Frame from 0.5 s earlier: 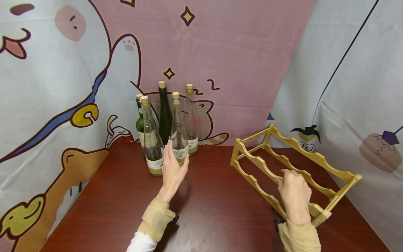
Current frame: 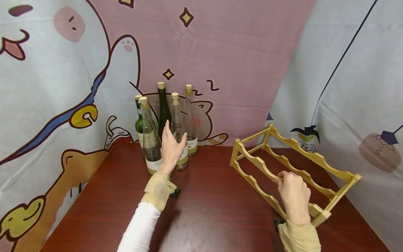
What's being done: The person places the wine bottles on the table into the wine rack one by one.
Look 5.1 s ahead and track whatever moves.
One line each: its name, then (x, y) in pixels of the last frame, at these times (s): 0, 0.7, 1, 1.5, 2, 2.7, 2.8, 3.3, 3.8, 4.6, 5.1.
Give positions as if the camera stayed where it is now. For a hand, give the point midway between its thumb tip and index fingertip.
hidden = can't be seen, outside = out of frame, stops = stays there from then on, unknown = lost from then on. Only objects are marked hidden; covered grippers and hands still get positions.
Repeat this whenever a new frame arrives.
clear wine bottle with cork and white-green label: (178, 135) (178, 136) (178, 136) (179, 137) (179, 138) (180, 155) (181, 158) (184, 166) (190, 168) (199, 171) (205, 169)
left hand: (178, 126) (182, 121) (182, 121) (183, 124) (182, 127) (178, 143) (177, 146) (178, 152) (184, 154) (195, 159) (196, 153)
right hand: (282, 180) (281, 179) (281, 180) (282, 180) (282, 179) (281, 179) (281, 179) (280, 178) (267, 174) (216, 186) (220, 179)

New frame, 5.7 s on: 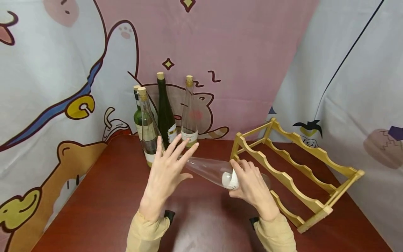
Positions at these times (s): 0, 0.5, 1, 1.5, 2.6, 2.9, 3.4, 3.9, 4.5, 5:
clear wine bottle with cork and white-green label: (217, 173) (217, 176) (217, 178) (217, 179) (221, 181) (222, 182) (226, 187) (231, 191) (239, 200) (252, 206)
left hand: (197, 162) (191, 168) (188, 170) (187, 175) (188, 177) (190, 179) (195, 188) (200, 195) (206, 209) (218, 219)
right hand: (233, 178) (234, 180) (235, 182) (236, 182) (282, 177) (293, 185) (296, 183) stops

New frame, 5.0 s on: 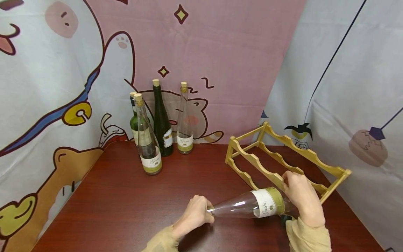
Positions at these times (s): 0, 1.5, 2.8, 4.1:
clear wine bottle with cork and white-green label: (246, 206) (279, 205) (293, 195) (296, 194)
left hand: (213, 220) (257, 233) (276, 223) (279, 219)

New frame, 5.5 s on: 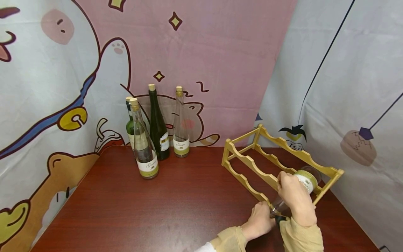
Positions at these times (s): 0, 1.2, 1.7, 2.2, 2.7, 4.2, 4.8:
left hand: (277, 217) (275, 215) (274, 213) (261, 198) (239, 176) (142, 128) (139, 119)

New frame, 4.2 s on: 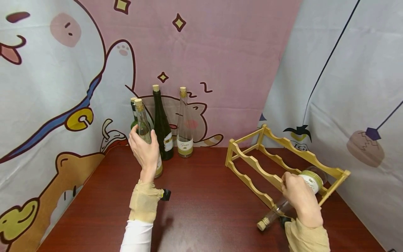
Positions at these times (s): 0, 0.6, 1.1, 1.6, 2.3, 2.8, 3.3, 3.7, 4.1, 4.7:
clear wine bottle with cork and white-green label: (147, 143) (148, 143) (148, 142) (148, 142) (148, 141) (149, 142) (150, 146) (153, 153) (159, 160) (178, 171)
left hand: (146, 128) (144, 120) (146, 118) (148, 118) (147, 121) (144, 121) (138, 127) (134, 134) (136, 145) (151, 156)
right hand: (287, 186) (288, 186) (287, 186) (287, 186) (287, 186) (287, 186) (287, 186) (284, 182) (269, 172) (234, 174)

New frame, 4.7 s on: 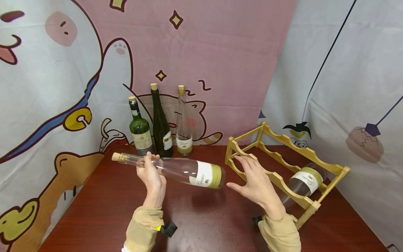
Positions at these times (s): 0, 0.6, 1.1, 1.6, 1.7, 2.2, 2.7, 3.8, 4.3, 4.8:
clear wine bottle with cork and white-green label: (177, 169) (188, 174) (193, 177) (195, 177) (195, 177) (203, 172) (210, 171) (211, 178) stops
left hand: (149, 155) (160, 158) (165, 160) (168, 159) (168, 158) (183, 159) (186, 174) stops
right hand: (233, 173) (218, 182) (216, 186) (218, 184) (218, 184) (226, 181) (232, 179) (233, 183) stops

